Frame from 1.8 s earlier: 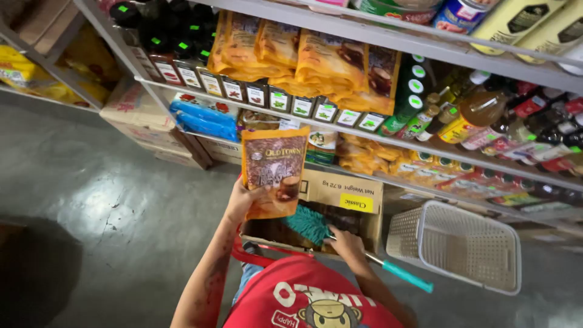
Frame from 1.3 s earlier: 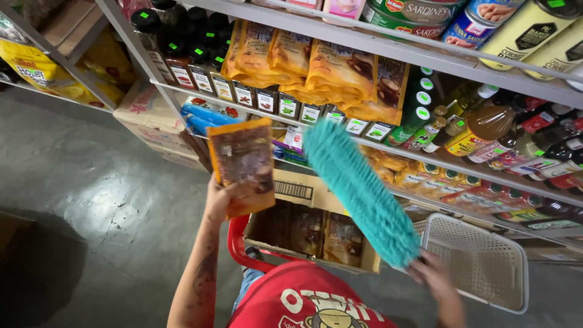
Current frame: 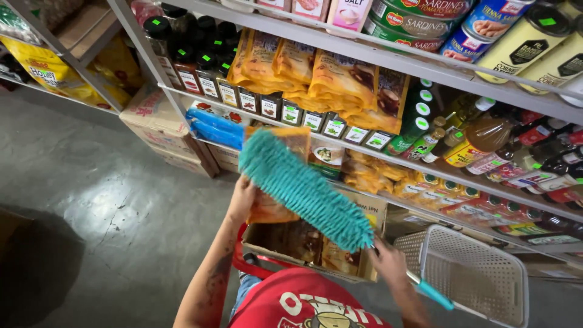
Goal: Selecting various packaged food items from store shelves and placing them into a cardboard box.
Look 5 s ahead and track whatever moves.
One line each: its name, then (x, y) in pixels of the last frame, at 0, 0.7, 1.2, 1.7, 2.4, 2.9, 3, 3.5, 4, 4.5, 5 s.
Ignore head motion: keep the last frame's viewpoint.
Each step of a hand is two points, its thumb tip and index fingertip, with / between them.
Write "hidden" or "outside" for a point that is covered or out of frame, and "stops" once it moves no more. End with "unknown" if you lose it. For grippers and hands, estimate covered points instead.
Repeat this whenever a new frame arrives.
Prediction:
teal microfiber duster: (323, 205) (331, 209) (325, 211) (319, 200) (338, 251) (334, 246) stops
orange OldTown coffee pouch: (276, 175) (253, 166) (263, 171) (270, 178) (257, 164) (302, 199) (305, 199) (295, 196) (295, 214) (296, 226) (235, 178)
left hand: (257, 176)/(262, 174) (235, 166)/(247, 162) (240, 167)/(256, 163) (243, 172)/(257, 170) (232, 166)/(241, 169) (269, 192)/(272, 184) (265, 194)/(268, 185) (277, 207)/(286, 205) (276, 235)/(283, 209) (278, 247)/(286, 230) (224, 196)/(229, 185)
right hand: (367, 246)/(371, 235) (367, 252)/(371, 247) (366, 253)/(372, 243) (352, 248)/(359, 242) (362, 269)/(358, 247) (320, 222)/(324, 195) (326, 213)/(333, 195) (306, 211)/(314, 201) (289, 249)/(298, 232) (303, 252)/(307, 241) (256, 217)/(263, 194)

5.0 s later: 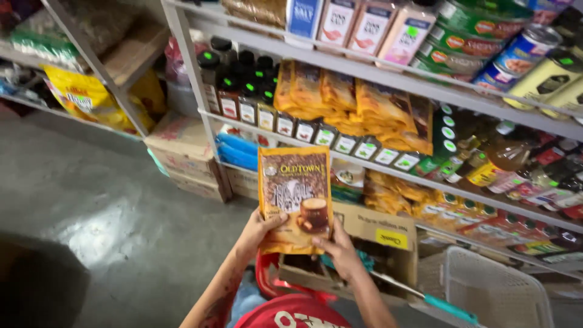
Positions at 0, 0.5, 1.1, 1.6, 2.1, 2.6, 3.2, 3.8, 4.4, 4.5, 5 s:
teal microfiber duster: (363, 264) (363, 264) (363, 264) (363, 264) (363, 264) (363, 264) (363, 264) (392, 241) (405, 250) (405, 251) (388, 265)
orange OldTown coffee pouch: (295, 200) (251, 97) (262, 74) (260, 75) stops
left hand: (284, 216)/(285, 206) (228, 123)/(224, 105) (244, 87)/(239, 71) (250, 88)/(234, 76) (245, 97)/(229, 84) (262, 137)/(244, 116) (321, 263)/(320, 264) (332, 267)/(327, 268) (332, 250)/(331, 253) (326, 252)/(327, 256) (329, 259)/(332, 250)
right hand: (314, 238)/(317, 216) (260, 122)/(267, 112) (271, 90)/(280, 80) (269, 94)/(285, 82) (264, 106)/(279, 92) (307, 184)/(301, 177) (370, 277)/(375, 261) (403, 293)/(403, 271) (414, 298)/(419, 282) (419, 298)/(424, 283) (381, 283)/(381, 268)

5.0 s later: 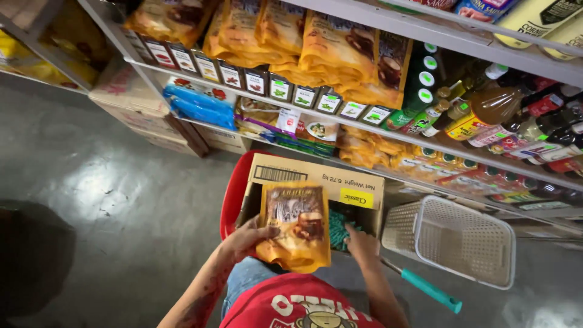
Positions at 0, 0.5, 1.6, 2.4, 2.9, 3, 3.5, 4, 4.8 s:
teal microfiber duster: (339, 232) (330, 238) (217, 236) stops
orange OldTown coffee pouch: (294, 225) (288, 172) (310, 163) (289, 179) (287, 184) (287, 184) (285, 188) (303, 185) (265, 164)
left hand: (276, 230)/(283, 218) (270, 192)/(272, 169) (264, 198)/(275, 172) (273, 174)/(276, 167) (262, 151)/(269, 159) (260, 150)/(269, 148) (258, 148)/(266, 154) (277, 174)/(266, 152) (255, 178)/(255, 167)
right hand: (344, 240)/(345, 224) (333, 218)/(334, 208) (304, 193)/(322, 173) (296, 203)/(313, 179) (313, 189)/(316, 180) (311, 190)/(316, 177) (322, 178)/(320, 175) (342, 170)/(335, 176) (329, 188)/(325, 186)

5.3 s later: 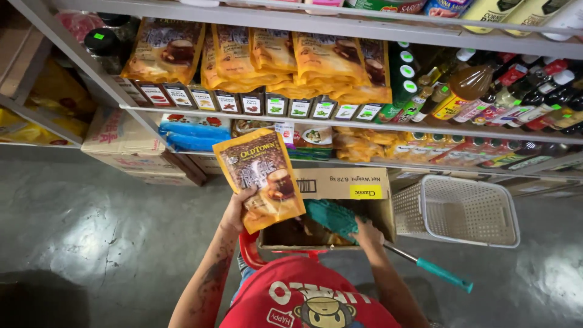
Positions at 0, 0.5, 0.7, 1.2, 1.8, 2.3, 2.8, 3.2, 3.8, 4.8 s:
teal microfiber duster: (342, 221) (368, 227) (360, 220) (298, 178) (319, 187) (312, 215) (342, 226) (332, 223) (343, 222) (343, 222)
orange OldTown coffee pouch: (260, 179) (235, 169) (223, 162) (265, 182) (256, 173) (251, 156) (241, 160) (274, 171) (299, 199) (300, 199)
left hand: (255, 189)/(263, 181) (238, 185)/(238, 173) (229, 177)/(225, 165) (269, 197)/(269, 183) (229, 172)/(248, 166) (224, 164)/(245, 171) (210, 160)/(233, 152) (243, 165)/(265, 163) (281, 186)/(272, 172) (297, 199)/(290, 187)
right hand: (349, 236)/(356, 216) (404, 247)/(400, 230) (393, 242)/(394, 224) (326, 217)/(332, 192) (341, 228)/(350, 202) (347, 245)/(344, 215) (369, 247)/(363, 222) (330, 222)/(337, 192) (316, 195)/(317, 188) (309, 196)/(315, 193)

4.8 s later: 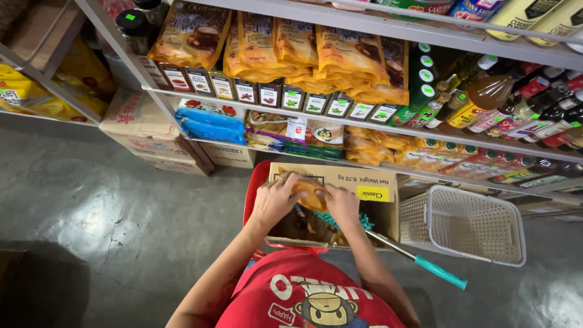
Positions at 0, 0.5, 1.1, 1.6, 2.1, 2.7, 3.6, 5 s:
orange OldTown coffee pouch: (307, 192) (304, 187) (306, 183) (304, 186) (298, 185) (284, 197) (273, 181) (227, 152)
left hand: (305, 192)/(299, 179) (297, 202)/(301, 197) (294, 193)/(293, 189) (291, 198)/(291, 193) (291, 198)/(289, 193) (279, 193)/(288, 191) (263, 191)/(263, 180) (213, 154)/(216, 146)
right hand: (317, 191)/(323, 189) (306, 203)/(315, 181) (321, 202)/(320, 193) (325, 204)/(322, 197) (311, 198)/(310, 193) (298, 216)/(296, 211) (287, 178)/(290, 166) (232, 181)/(237, 164)

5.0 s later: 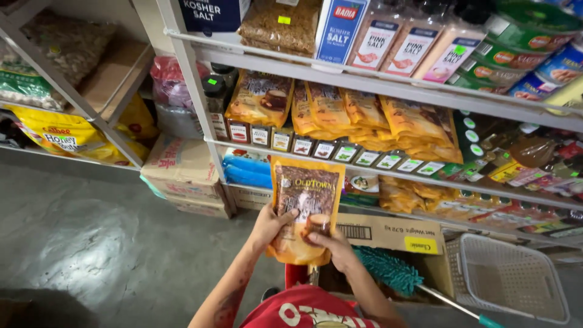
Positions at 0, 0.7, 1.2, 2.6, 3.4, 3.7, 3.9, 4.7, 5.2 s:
teal microfiber duster: (394, 272) (394, 272) (394, 272) (394, 272) (407, 266) (406, 268) (407, 270) (433, 283) (451, 292)
orange OldTown coffee pouch: (305, 210) (290, 182) (283, 116) hidden hidden hidden hidden (302, 118) (302, 118)
orange OldTown coffee pouch: hidden hidden hidden hidden (354, 267) (354, 268) (356, 271) (396, 274) (394, 240)
left hand: (297, 212)/(295, 204) (281, 199)/(280, 197) (268, 140)/(256, 124) (341, 289)/(339, 281) (355, 264)/(354, 266) (354, 259)/(354, 261) (352, 258)/(353, 261) (395, 292)/(395, 285) (367, 256)/(359, 239)
right hand: (310, 238)/(310, 220) (309, 216)/(306, 201) (298, 139)/(296, 135) (377, 293)/(376, 292) (428, 288)/(418, 266) (423, 291)/(413, 268) (422, 290)/(414, 267) (427, 262)/(411, 260) (408, 250)/(412, 231)

